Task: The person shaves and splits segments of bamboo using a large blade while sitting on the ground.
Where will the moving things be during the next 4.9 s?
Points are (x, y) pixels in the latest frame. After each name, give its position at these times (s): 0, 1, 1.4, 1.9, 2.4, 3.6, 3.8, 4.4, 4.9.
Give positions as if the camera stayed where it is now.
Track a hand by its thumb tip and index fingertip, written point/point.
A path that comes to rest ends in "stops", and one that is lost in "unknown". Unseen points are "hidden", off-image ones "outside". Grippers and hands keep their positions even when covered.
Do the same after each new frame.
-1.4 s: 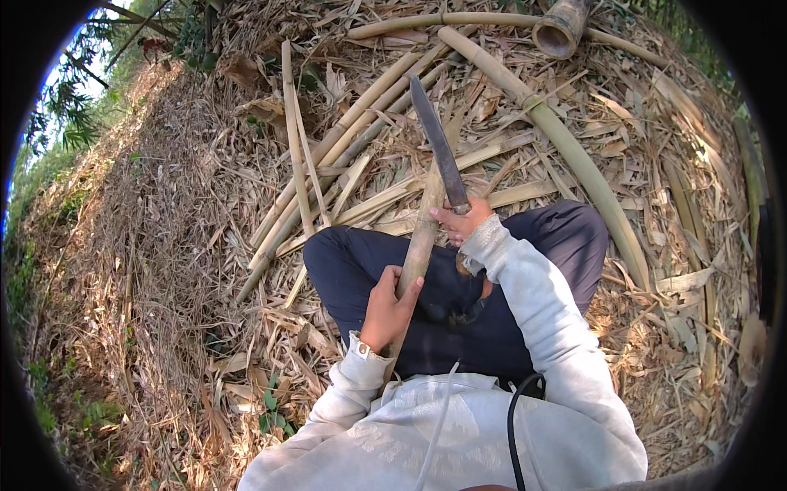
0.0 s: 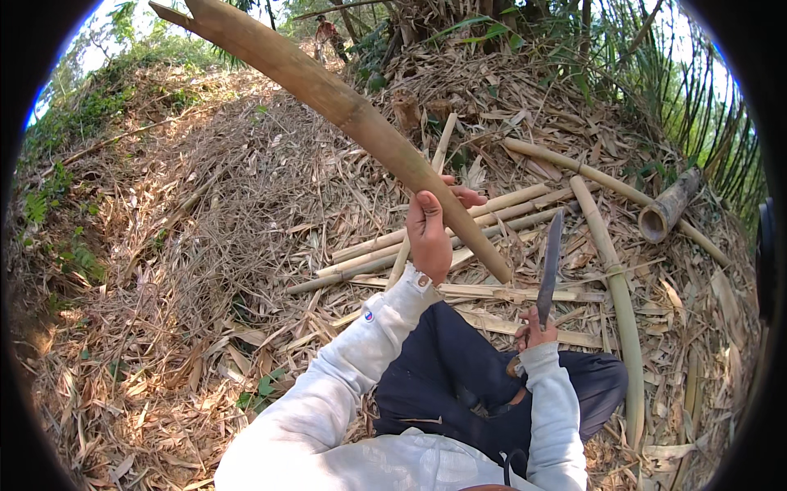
split bamboo strip with a forked end: (381, 139) (437, 211) (422, 238) (450, 234) (505, 275) (511, 272) (509, 274) (514, 283) (522, 289)
large machete with a wooden handle: (548, 279) (546, 277) (546, 270) (555, 282) (465, 283) (528, 296) (499, 290) (488, 305) (518, 306)
left hand: (423, 191)/(449, 181) (485, 273)/(492, 259) (272, 201)/(333, 146) (307, 147)/(317, 187) (413, 247)/(439, 278) (439, 253)/(464, 282) (445, 254)/(461, 287) (443, 265)/(458, 297) (482, 287)/(481, 319)
right hand: (534, 305)/(522, 317) (516, 316)/(531, 307) (523, 315)/(535, 303) (529, 317)/(552, 301) (492, 351)/(493, 341) (521, 338)/(515, 340) (510, 342)/(508, 338) (510, 355)/(510, 350) (527, 361)/(518, 359)

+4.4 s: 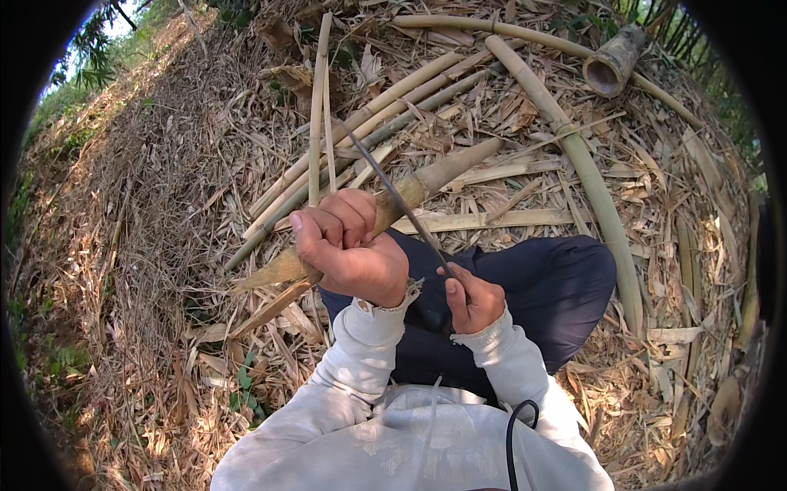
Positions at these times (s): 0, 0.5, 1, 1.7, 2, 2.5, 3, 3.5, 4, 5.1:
split bamboo strip with a forked end: (411, 190) (422, 199) (418, 192) (410, 185) (412, 186) (425, 202) (413, 183) (405, 178) (389, 177) (384, 184)
large machete with a wooden handle: (406, 211) (447, 199) (436, 196) (467, 183) (421, 192) (448, 184) (425, 186) (471, 158) (449, 165) (470, 160)
left hand: (291, 209)/(337, 239) (350, 224)/(376, 259) (333, 225)/(368, 260) (303, 217)/(342, 251) (332, 225)/(352, 256) (376, 259)/(370, 277) (342, 246)/(348, 269) (326, 233)/(337, 260) (286, 235)/(306, 265) (278, 224)/(300, 254)
right hand: (453, 268)/(454, 257) (478, 271)/(469, 265) (472, 266)/(467, 269) (474, 245)/(473, 251) (462, 270)/(462, 260) (489, 240)/(490, 250) (475, 244)/(479, 249) (497, 206)/(505, 224) (485, 205)/(494, 215) (498, 177)/(520, 197)

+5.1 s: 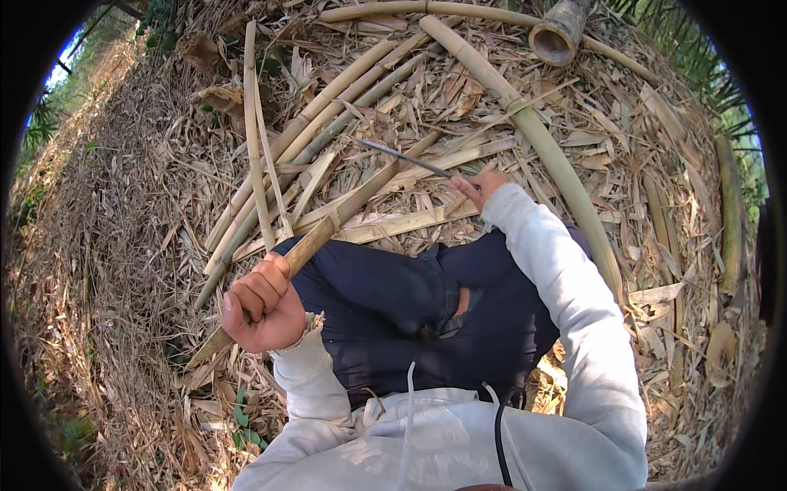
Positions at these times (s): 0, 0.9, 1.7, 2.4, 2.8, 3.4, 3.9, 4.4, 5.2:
split bamboo strip with a forked end: (330, 226) (301, 268) (311, 278) (348, 276) (369, 272) (355, 205) (344, 223) (338, 231) (337, 248)
large machete with a wooden handle: (421, 163) (460, 155) (416, 166) (429, 174) (457, 152) (338, 260) (330, 266) (322, 270) (347, 180)
left hand: (229, 296)/(260, 318) (176, 370)/(214, 379) (212, 374)/(230, 351) (321, 406)/(347, 389) (351, 374)/(332, 372) (371, 253)/(369, 246) (361, 292)/(349, 299) (352, 299)/(343, 298) (351, 314)/(343, 323)
right hand: (452, 178)/(478, 192) (465, 173)/(486, 183) (398, 200)/(407, 210) (394, 198)/(410, 199) (421, 175)/(437, 180) (386, 274)/(412, 246) (385, 257)/(417, 241) (378, 286)/(413, 263) (385, 240)/(416, 228)

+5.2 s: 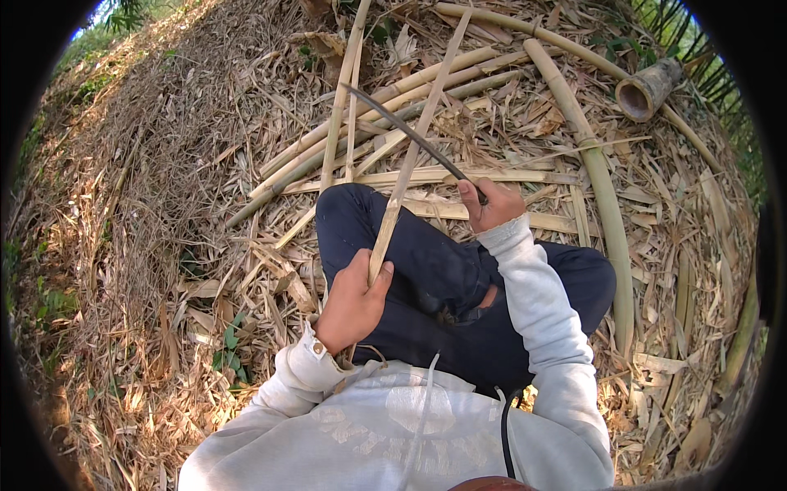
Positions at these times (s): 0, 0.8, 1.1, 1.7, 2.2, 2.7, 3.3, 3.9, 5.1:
split bamboo strip with a forked end: (397, 196) (400, 192) (394, 189) (394, 198) (398, 210) (393, 201) (394, 210) (436, 228) (409, 199)
large machete with a wooden handle: (424, 144) (384, 214) (361, 252) (388, 200) (463, 131) (388, 204) (401, 188) (538, 140) (370, 225)
left hand: (388, 260)/(376, 267) (381, 276)/(365, 286) (381, 271)/(366, 278) (374, 290)/(359, 296) (367, 308)/(355, 315) (364, 302)/(354, 309) (359, 318)/(344, 320) (371, 331)/(353, 306) (391, 190)/(410, 216)
right hand: (440, 205)/(470, 207) (424, 237)/(457, 225) (417, 253)/(449, 238) (446, 211)/(471, 212) (468, 187)/(490, 197) (444, 216)/(470, 215) (449, 205)/(475, 206) (502, 164)/(508, 184) (418, 246)/(447, 231)

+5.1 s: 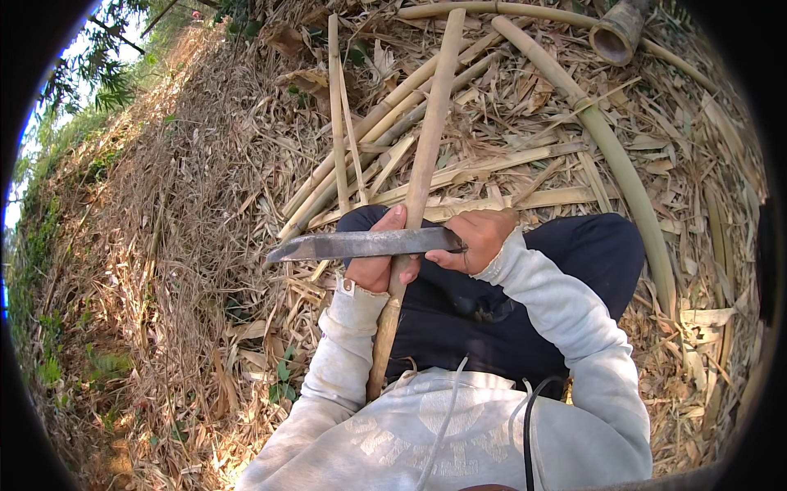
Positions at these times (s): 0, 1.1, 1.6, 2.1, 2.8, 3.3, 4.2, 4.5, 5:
split bamboo strip with a forked end: (414, 209) (406, 194) (413, 203) (418, 194) (428, 206) (424, 196) (380, 266) (352, 261) (392, 251)
large machete with a wooden handle: (384, 242) (388, 213) (412, 169) (411, 191) (420, 176) (399, 226) (415, 169) (332, 292) (380, 283)
left hand: (395, 205)/(420, 225) (388, 214)/(411, 227) (396, 211)/(418, 229) (396, 217)/(418, 240) (406, 237)/(428, 266) (399, 203)/(422, 238) (351, 322)/(378, 337) (333, 317)/(365, 329) (361, 314)/(384, 334)
right hand: (432, 252)/(458, 231) (445, 223)/(476, 208) (442, 222)/(455, 188) (446, 225)/(463, 201) (453, 221)/(473, 210) (439, 241)/(462, 221) (421, 237)/(456, 225) (355, 314)/(392, 263) (402, 279)/(435, 233)

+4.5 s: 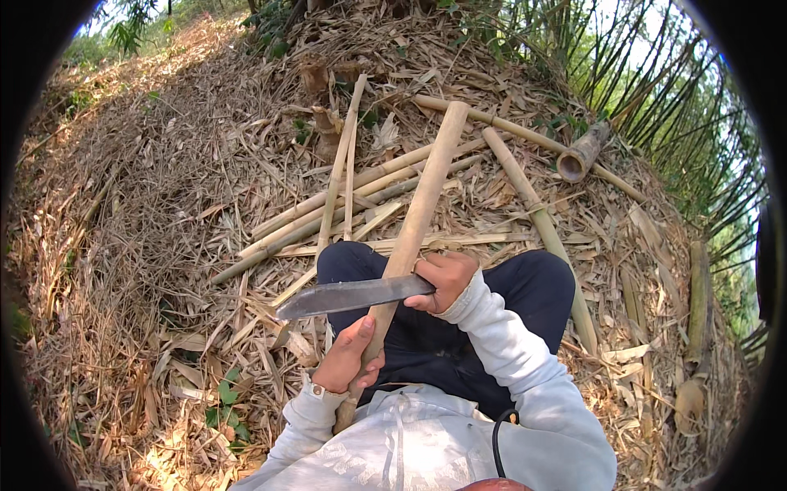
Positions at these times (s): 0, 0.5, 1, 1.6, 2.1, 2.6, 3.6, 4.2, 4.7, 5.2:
split bamboo strip with a forked end: (400, 268) (419, 273) (408, 254) (425, 251) (422, 252) (423, 252) (419, 262) (411, 261) (429, 272) (409, 252)
large machete with a wooden handle: (371, 292) (401, 297) (390, 241) (440, 193) (398, 266) (398, 253) (401, 249) (472, 158) (493, 189) (417, 200)
left hand: (369, 315)/(388, 333) (383, 321)/(397, 344) (388, 291)/(403, 312) (400, 255)/(415, 289) (408, 258)/(423, 291) (402, 263)/(421, 298) (432, 316)/(411, 321) (412, 309)/(404, 325) (415, 282)/(431, 308) (404, 268)/(414, 279)
right hand: (401, 310)/(428, 277) (429, 293)/(452, 266) (426, 251)/(440, 233) (433, 243)/(434, 254) (429, 281)/(440, 261) (434, 260)/(451, 251) (437, 243)/(454, 237) (476, 184)/(467, 206) (469, 199)/(478, 212) (448, 224)/(450, 249)

